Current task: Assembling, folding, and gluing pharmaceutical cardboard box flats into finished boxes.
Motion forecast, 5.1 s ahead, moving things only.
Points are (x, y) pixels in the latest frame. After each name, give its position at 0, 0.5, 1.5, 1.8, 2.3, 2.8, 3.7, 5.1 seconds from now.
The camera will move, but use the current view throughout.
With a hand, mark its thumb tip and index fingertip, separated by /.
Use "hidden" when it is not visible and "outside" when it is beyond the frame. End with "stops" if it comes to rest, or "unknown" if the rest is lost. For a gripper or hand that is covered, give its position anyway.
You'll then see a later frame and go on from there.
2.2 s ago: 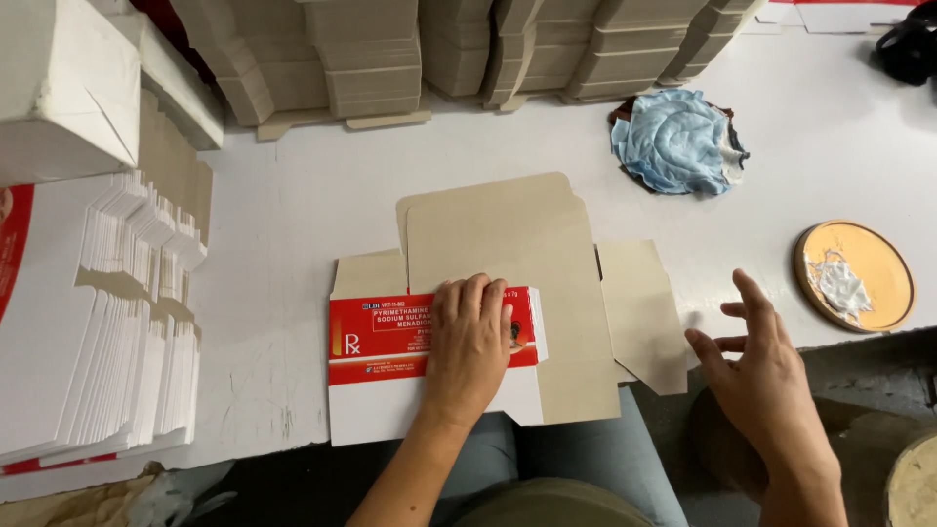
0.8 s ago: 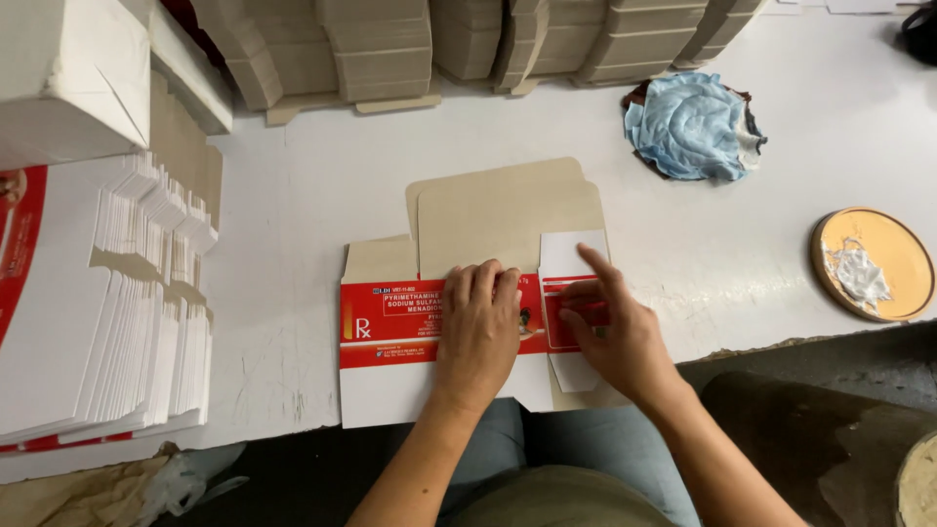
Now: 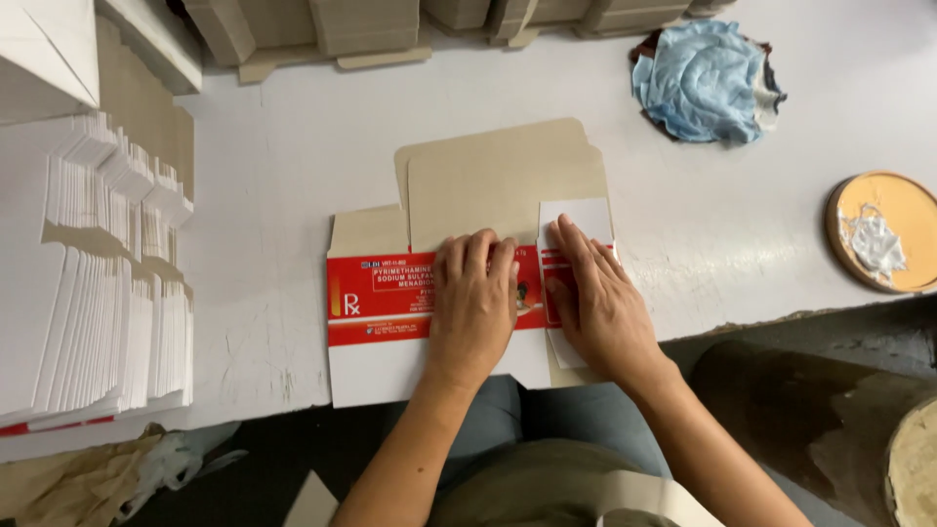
right hand: (555, 281)/(568, 220) (548, 281)/(563, 219) (518, 341)/(562, 218) (519, 341)/(556, 225) (516, 345)/(560, 223) (515, 345)/(562, 226) (515, 349)/(564, 231) (517, 358)/(563, 226)

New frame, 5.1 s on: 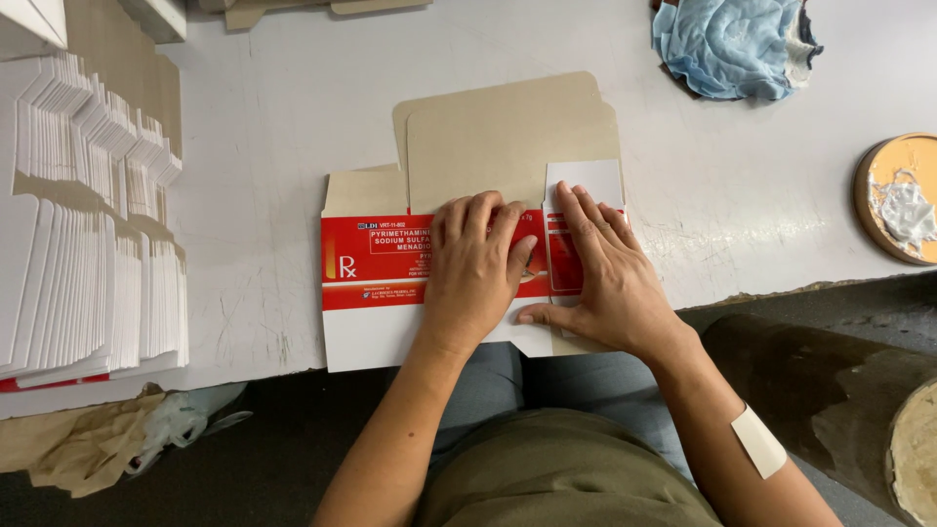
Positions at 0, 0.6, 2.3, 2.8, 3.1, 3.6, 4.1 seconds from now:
red and white medicine carton flat: (476, 228) (475, 231) (482, 253) (487, 244) stops
long curved cardboard strip: (758, 442) (758, 442) hidden hidden hidden outside outside
left hand: (536, 241)/(521, 209) (535, 243)/(518, 210) (562, 275)/(543, 208) (562, 269)/(540, 203) (561, 276)/(541, 211) stops

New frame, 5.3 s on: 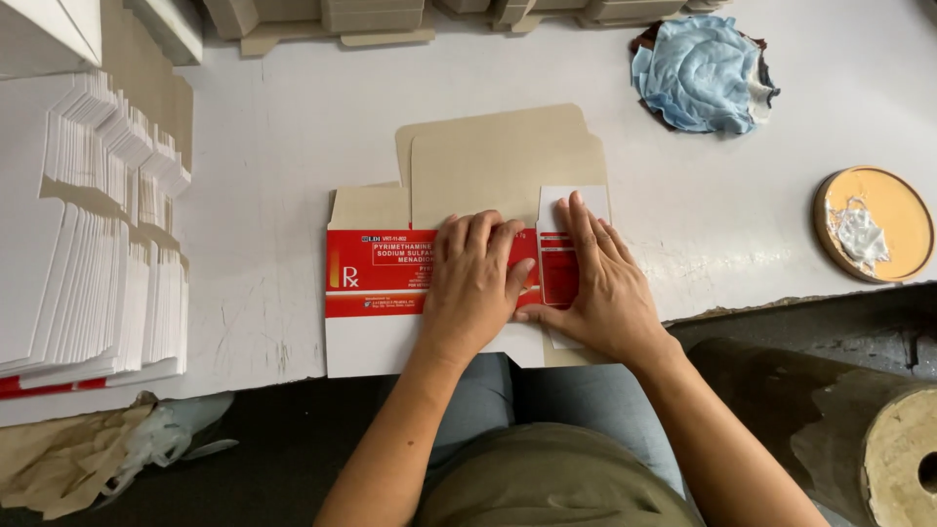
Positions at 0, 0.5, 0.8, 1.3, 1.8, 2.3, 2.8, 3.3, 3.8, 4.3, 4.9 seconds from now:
left hand: (531, 259)/(516, 223) (536, 277)/(514, 229) (545, 289)/(534, 230) (559, 298)/(549, 236) (557, 301)/(547, 238) (551, 299)/(534, 227) (561, 368)/(527, 302) (405, 274)/(370, 225) (414, 293)/(367, 229) (417, 290)/(390, 232) (550, 305)/(538, 244)
right hand: (515, 323)/(582, 196) (513, 336)/(578, 201) (513, 333)/(577, 210) outside (800, 111)/(887, 47) (557, 278)/(575, 210) (561, 274)/(575, 209) stops

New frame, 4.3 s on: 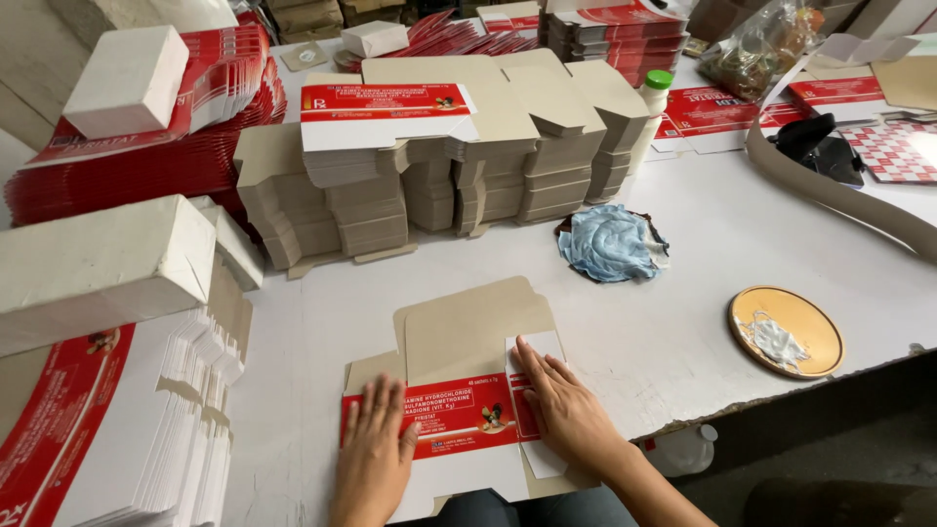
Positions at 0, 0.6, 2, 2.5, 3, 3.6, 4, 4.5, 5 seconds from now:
red and white medicine carton flat: (463, 395) (460, 376) (464, 379) (443, 434) (341, 418) stops
red and white medicine carton flat: (460, 100) (460, 100) (464, 91) (474, 299) (483, 382) (492, 378) (495, 378) (497, 376) (470, 390)
left hand: (418, 421)/(394, 376) (524, 416)/(506, 367) (526, 425)/(506, 368) (524, 435)/(499, 379) unknown
right hand: (530, 393)/(524, 337) (533, 388)/(526, 333) (477, 162)/(470, 82) (538, 370)/(518, 338) (510, 411)/(516, 345) (518, 422)/(518, 356) (512, 437)/(521, 345) (514, 447)/(524, 339) (497, 451)/(508, 360)

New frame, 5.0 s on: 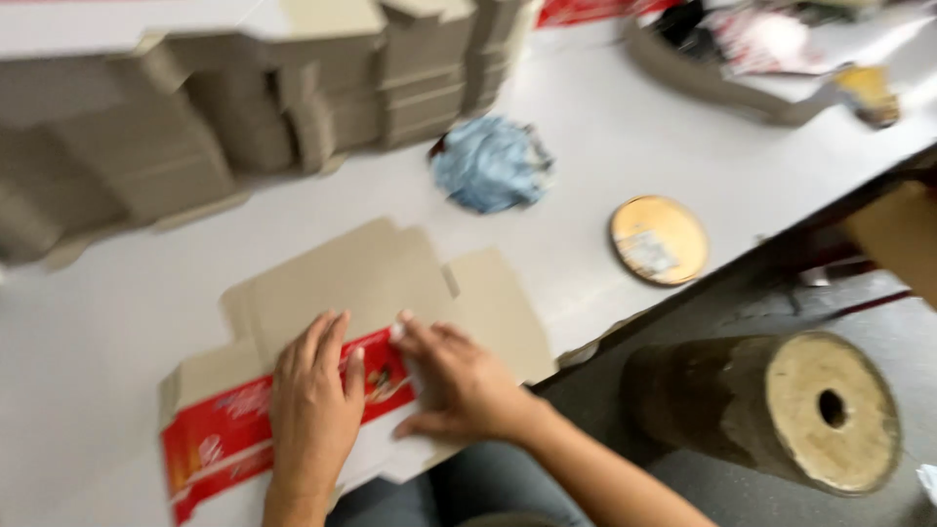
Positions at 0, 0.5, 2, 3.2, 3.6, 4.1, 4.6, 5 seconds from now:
left hand: (364, 368)/(343, 319) (380, 340)/(364, 322) (394, 332)/(374, 318) (392, 328)/(371, 319) (391, 328)/(371, 319) (390, 330)/(369, 322) (382, 333)/(374, 328) (385, 336)/(376, 325)
right hand: (408, 432)/(406, 326) (652, 275)/(681, 228) (430, 335)/(396, 316) (467, 388)/(431, 381) (465, 375)/(436, 365) (442, 338)/(404, 325) (534, 323)/(550, 264) (521, 330)/(534, 265)

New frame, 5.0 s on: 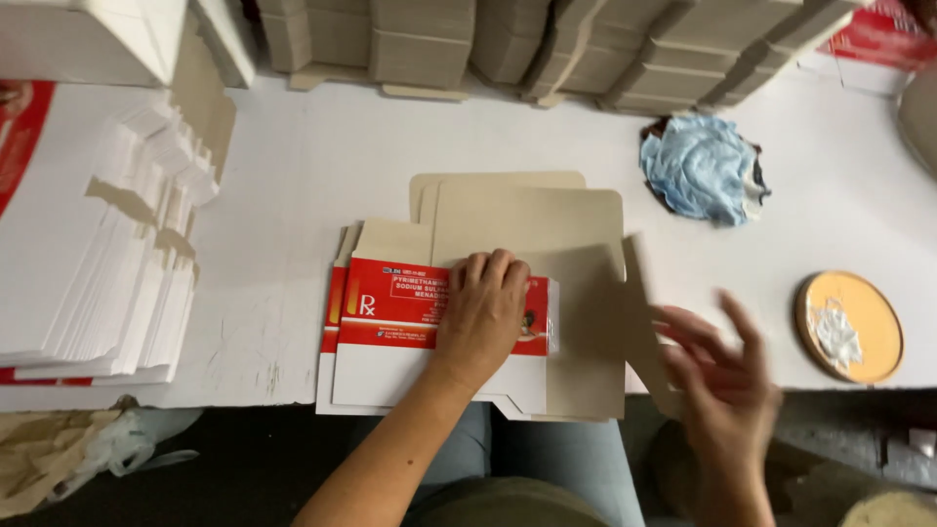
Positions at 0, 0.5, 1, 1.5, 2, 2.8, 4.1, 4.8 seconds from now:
red and white medicine carton flat: (489, 300) (482, 295) (489, 297) (492, 298) (490, 305) (484, 283) (481, 277) (479, 301)
crumpled light blue cloth: (703, 168) (703, 168) (703, 168) (703, 168) (703, 168) (687, 138) (464, 312) (462, 350)
left hand: (526, 292)/(521, 278) (530, 291)/(523, 279) (547, 306)/(529, 275) (550, 309)/(530, 277) (537, 290)/(536, 250) (680, 155)/(709, 135) (546, 329)/(543, 285) (543, 377)/(533, 343)
right hand: (668, 347)/(711, 292) (571, 319)/(577, 265) (522, 368)/(574, 263) (523, 384)/(575, 264) (563, 332)/(583, 274) (542, 325)/(564, 283) (565, 331)/(587, 272) (567, 334)/(593, 268)

